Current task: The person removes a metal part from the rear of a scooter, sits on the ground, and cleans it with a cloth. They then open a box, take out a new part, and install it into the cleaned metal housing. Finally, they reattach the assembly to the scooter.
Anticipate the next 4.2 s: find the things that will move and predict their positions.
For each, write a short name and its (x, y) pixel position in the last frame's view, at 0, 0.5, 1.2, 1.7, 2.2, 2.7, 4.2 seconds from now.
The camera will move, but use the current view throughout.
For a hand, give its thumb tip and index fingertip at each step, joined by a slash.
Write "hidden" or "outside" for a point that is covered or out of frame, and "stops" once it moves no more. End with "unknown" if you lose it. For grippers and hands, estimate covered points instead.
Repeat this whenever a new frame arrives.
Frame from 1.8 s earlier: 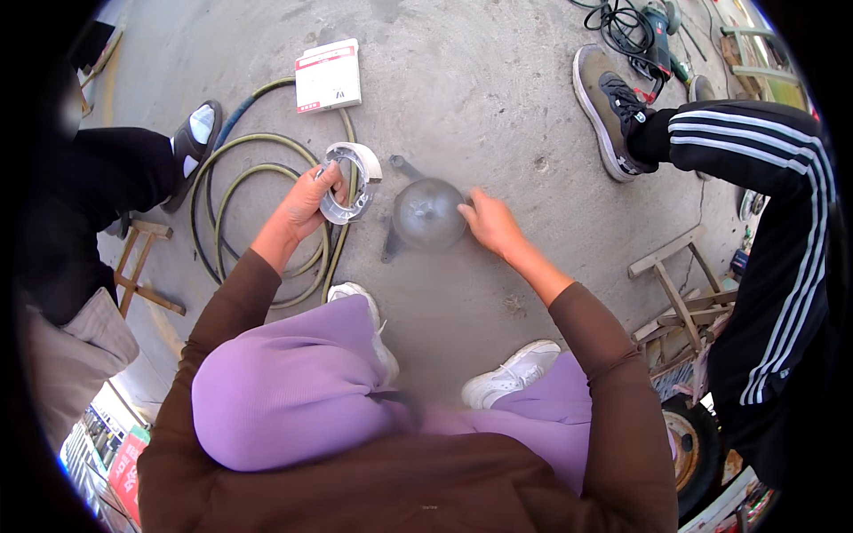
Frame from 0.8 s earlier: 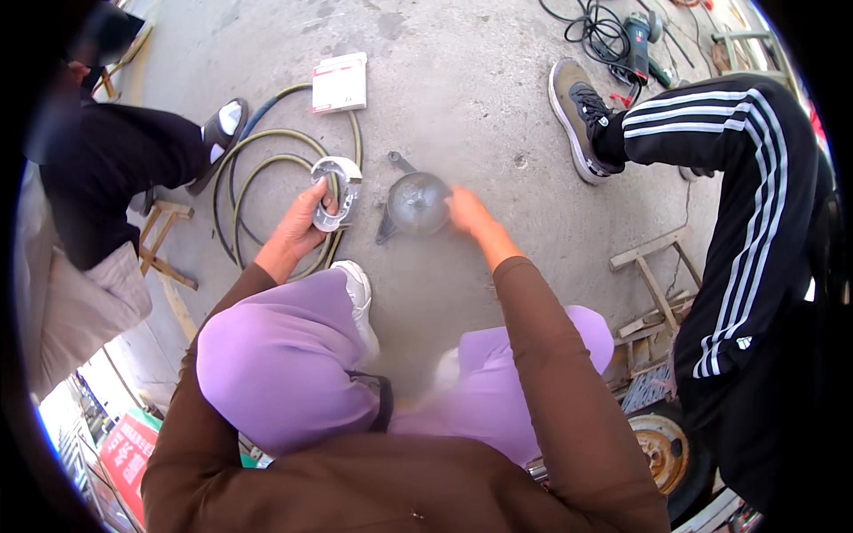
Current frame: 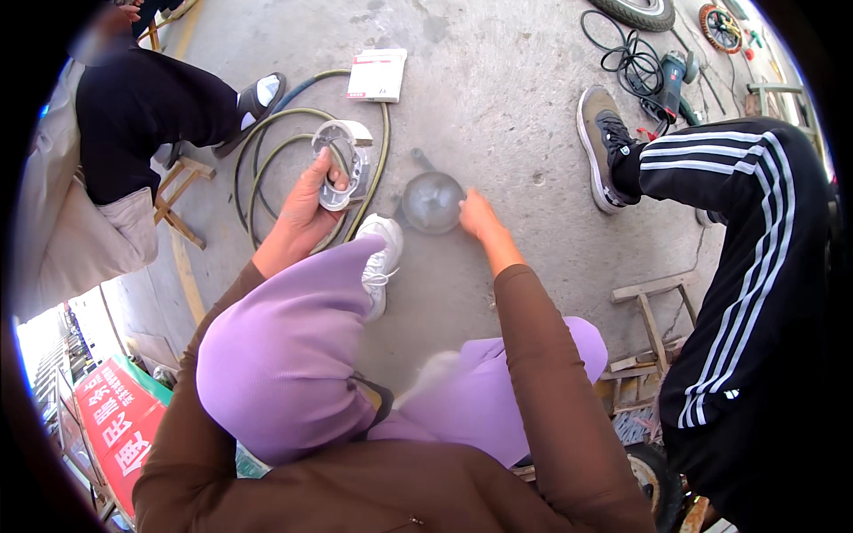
silver ring-shaped brake shoe set: (341, 164) (410, 190) (422, 239) (431, 207) stops
left hand: (323, 150)/(332, 177) (392, 156)/(403, 184) (417, 202)/(418, 226) (425, 171)/(423, 196) (424, 177)/(426, 203) stops
right hand: (460, 203)/(467, 198) (469, 200)/(475, 202) (447, 213)/(437, 226) (452, 183)/(443, 194) (445, 185)/(439, 196) (448, 184)/(446, 194) (447, 186)/(453, 192)

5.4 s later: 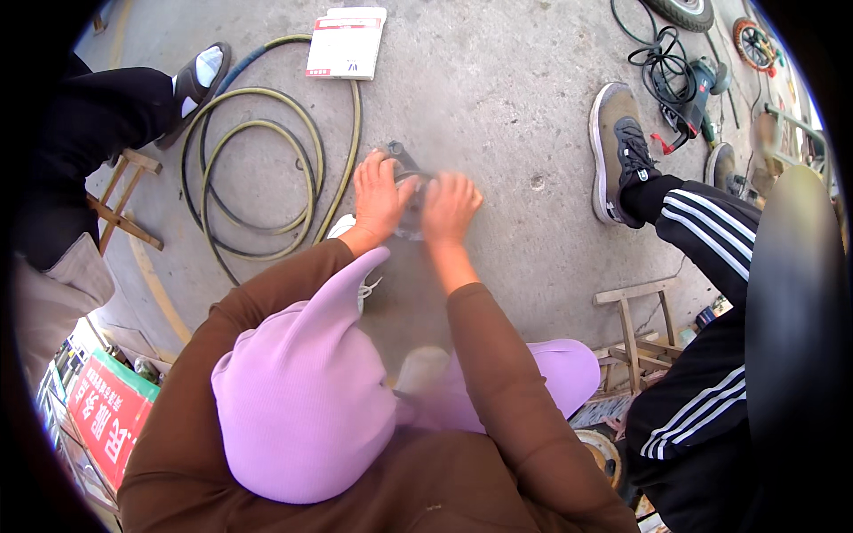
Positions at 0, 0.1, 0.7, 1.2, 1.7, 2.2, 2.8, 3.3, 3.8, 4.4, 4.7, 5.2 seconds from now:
silver ring-shaped brake shoe set: (414, 205) (415, 206) (417, 202) (406, 202) (414, 202) (418, 204) (406, 199) (418, 193) (443, 188) (443, 193) (437, 186) (459, 181)
dark round brake housing with lever arm: (414, 201) (414, 201) (414, 201) (414, 201) (414, 201) (417, 206) (414, 203) (422, 200) (450, 195) (444, 208) (443, 204) (467, 201)
left hand: (414, 181)/(396, 159) (414, 182)/(397, 161) (415, 179)/(401, 163) (412, 187)/(399, 170) (418, 180)/(403, 164) (402, 231)/(396, 168) (385, 223)/(386, 165) (399, 218)/(399, 158) (410, 191)/(397, 173) (431, 215)/(385, 192) (416, 205)/(425, 214) (431, 209)/(427, 215)
right hand: (432, 182)/(442, 175) (431, 183)/(442, 175) (432, 180)/(441, 174) (423, 183)/(431, 172) (429, 182)/(445, 172) (417, 232)/(464, 201) (402, 231)/(454, 198) (411, 223)/(462, 194) (446, 212)/(471, 195) (447, 211)/(465, 205) (448, 204)/(466, 200) (506, 283)/(525, 268)

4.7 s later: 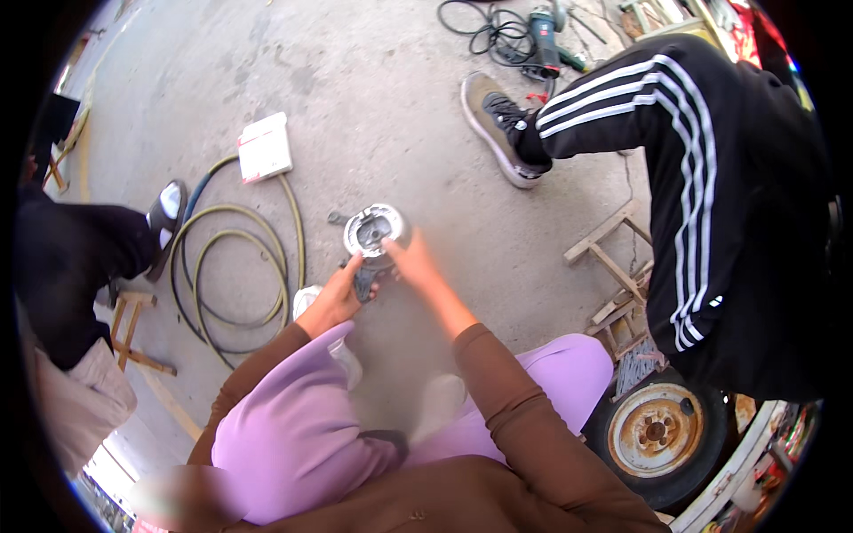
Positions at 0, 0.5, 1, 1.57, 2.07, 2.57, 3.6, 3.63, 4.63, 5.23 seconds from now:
silver ring-shaped brake shoe set: (375, 231) (392, 220) (435, 224) (465, 236) (496, 249) (441, 194) (410, 195) stops
dark round brake housing with lever arm: (377, 236) (396, 228) (432, 232) (465, 243) (499, 256) (440, 203) (406, 200) stops
large brown-handled screwdriver: hidden hidden hidden hidden hidden (716, 519) (411, 239) (409, 237) (409, 240) (418, 237)
left hand: (363, 252)/(376, 258) (381, 253)/(379, 259) (406, 230)/(402, 229) (455, 246)/(445, 243) (468, 249)/(454, 247) (413, 220)/(404, 223) (373, 200)/(385, 223) stops
right hand: (388, 239)/(405, 233) (472, 285)/(485, 266) (690, 419)/(695, 412) outside outside (708, 517)/(720, 504) (422, 263)/(433, 236) (421, 264)/(431, 236) (414, 263)/(428, 241) (419, 261)/(436, 237)

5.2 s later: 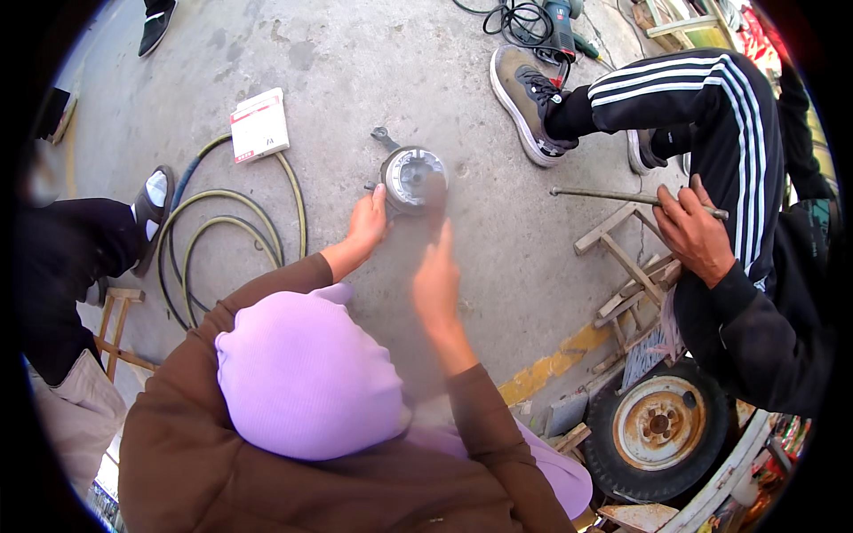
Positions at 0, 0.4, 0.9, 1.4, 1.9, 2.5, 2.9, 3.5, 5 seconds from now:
silver ring-shaped brake shoe set: (417, 177) (415, 176) (412, 176) (413, 178) (414, 178) (419, 193) (436, 232) (446, 218) (445, 222)
dark round brake housing with lever arm: (414, 181) (413, 180) (410, 180) (410, 182) (412, 181) (417, 198) (434, 236) (441, 222) (443, 227)
large brown-handled screwdriver: (436, 224) (459, 231) (435, 188) (433, 184) (451, 193) (520, 283) (550, 326) (581, 354) (581, 354)
left hand: (379, 183)/(389, 204) (378, 184)/(393, 206) (380, 184)/(390, 209) (380, 187)/(390, 211) (379, 185)/(388, 208) (380, 190)/(388, 218) (399, 219)/(401, 246) (415, 228)/(422, 252) (383, 163)/(413, 186)
right hand: (426, 249)/(445, 223) (452, 244)/(471, 222) (436, 208)/(443, 181) (436, 203)/(438, 174) (453, 207)/(463, 182) (516, 293)/(527, 286) (548, 330)/(553, 325) (465, 276)/(452, 275) (425, 274)/(427, 276)

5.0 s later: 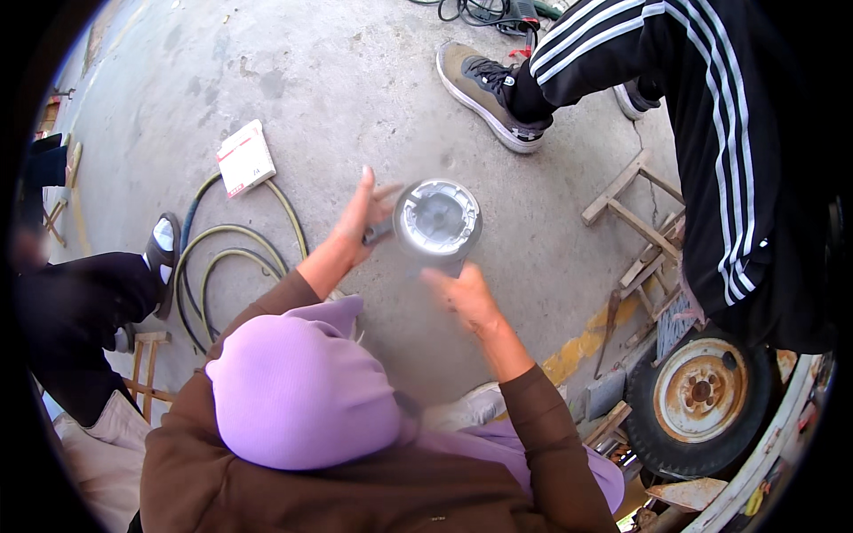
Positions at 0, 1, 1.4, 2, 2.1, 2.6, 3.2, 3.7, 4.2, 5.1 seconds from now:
silver ring-shaped brake shoe set: (439, 217) (444, 224) (440, 230) (452, 226) (448, 219) (540, 293) (531, 289) (540, 289) (478, 287) hidden
dark round brake housing with lever arm: (437, 223) (442, 229) (441, 235) (452, 231) (447, 223) (544, 294) (538, 287) (546, 289) (484, 290) hidden
left hand: (366, 171)/(403, 188) (393, 180)/(405, 195) (369, 171)/(391, 185) (374, 163)/(397, 174) (400, 180)/(416, 193) (433, 297)/(480, 213) (423, 413)/(453, 351) (454, 474)/(461, 393) (500, 481)/(493, 455) unknown
right hand: (426, 273)/(430, 274) (424, 275)/(423, 274) (426, 279)/(432, 265) (439, 279)/(439, 265) (428, 271)/(434, 254) (558, 332)/(564, 319) (569, 313)/(573, 299) (560, 316)/(575, 299) (504, 308)/(508, 304) unknown

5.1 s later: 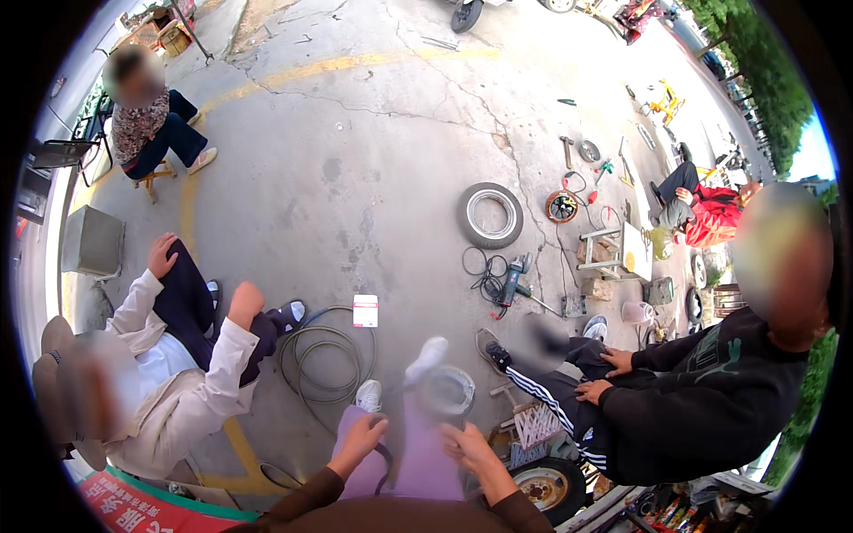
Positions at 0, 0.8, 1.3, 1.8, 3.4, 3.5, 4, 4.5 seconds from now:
silver ring-shaped brake shoe set: (446, 392) (494, 144) (517, 115) (444, 10) outside outside outside outside
dark round brake housing with lever arm: (446, 394) (495, 148) (516, 118) (444, 12) outside outside outside outside
left hand: (384, 423)/(385, 420) (314, 245)/(312, 249) (258, 87)/(259, 88) (317, 66)/(311, 75) outside outside outside outside
right hand: (443, 424)/(448, 431) (488, 162)/(497, 169) (508, 121)/(507, 127) (440, 18)/(443, 18) outside outside outside outside

